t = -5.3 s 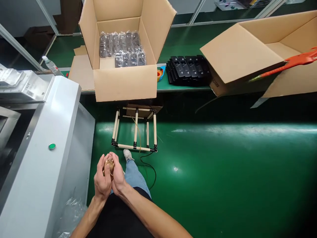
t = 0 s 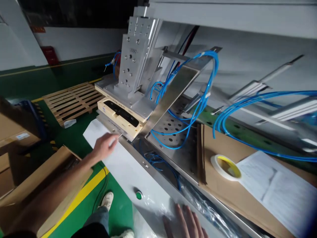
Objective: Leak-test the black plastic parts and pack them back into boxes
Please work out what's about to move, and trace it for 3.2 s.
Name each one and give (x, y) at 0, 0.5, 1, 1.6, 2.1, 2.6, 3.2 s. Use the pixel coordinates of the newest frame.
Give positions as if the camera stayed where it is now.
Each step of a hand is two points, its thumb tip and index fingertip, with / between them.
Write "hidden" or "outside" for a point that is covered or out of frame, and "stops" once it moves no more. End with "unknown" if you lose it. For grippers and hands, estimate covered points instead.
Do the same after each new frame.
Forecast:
long black plastic part: (121, 114) (125, 122) (123, 118) (130, 165) (174, 214) outside outside
left hand: (116, 140)/(119, 138) (117, 115)/(117, 117) (119, 112)/(121, 111) (117, 159)/(131, 156) (156, 202)/(179, 208) (179, 236)/outside outside

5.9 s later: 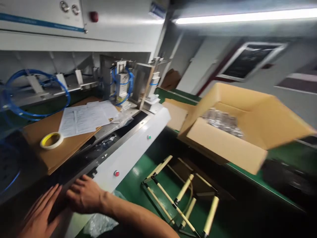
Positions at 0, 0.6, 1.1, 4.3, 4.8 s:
long black plastic part: (62, 198) (69, 192) (68, 192) (210, 137) (214, 129)
right hand: (67, 203)/(70, 195) (59, 201)/(63, 183) (60, 200)/(61, 192) (205, 131)/(213, 131) (217, 127)/(222, 128)

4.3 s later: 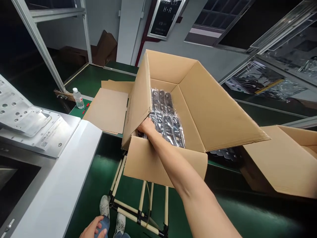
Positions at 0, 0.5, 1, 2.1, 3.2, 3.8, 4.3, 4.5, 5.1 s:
long black plastic part: (142, 130) (142, 124) hidden hidden hidden hidden hidden hidden hidden
cream pipe-frame stool: (142, 198) (142, 198) (142, 201) (139, 187) (141, 185) (148, 205) (142, 201) stops
black cable: outside outside outside outside outside (102, 232) (87, 229) (103, 201) (110, 199)
thin yellowish hose: (149, 198) (149, 198) (149, 198) (92, 194) outside stops
left hand: (105, 225)/(104, 218) (98, 227)/(96, 220) outside (88, 186)/(85, 187) outside outside (94, 231)/(94, 231) (115, 225)/(113, 222) outside
right hand: (136, 124)/(144, 118) (144, 122)/(150, 117) (140, 210)/(144, 213) (120, 216)/(120, 212) (157, 224)/(158, 229) outside/(130, 234) (146, 225)/(143, 219) (139, 209)/(135, 207) (107, 192)/(101, 184)

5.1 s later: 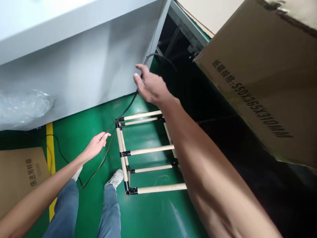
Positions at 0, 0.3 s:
black cable: (129, 106) (103, 123)
left hand: (106, 133)/(110, 135) (95, 126)/(96, 128)
right hand: (136, 71)/(138, 65) (131, 148)/(136, 143)

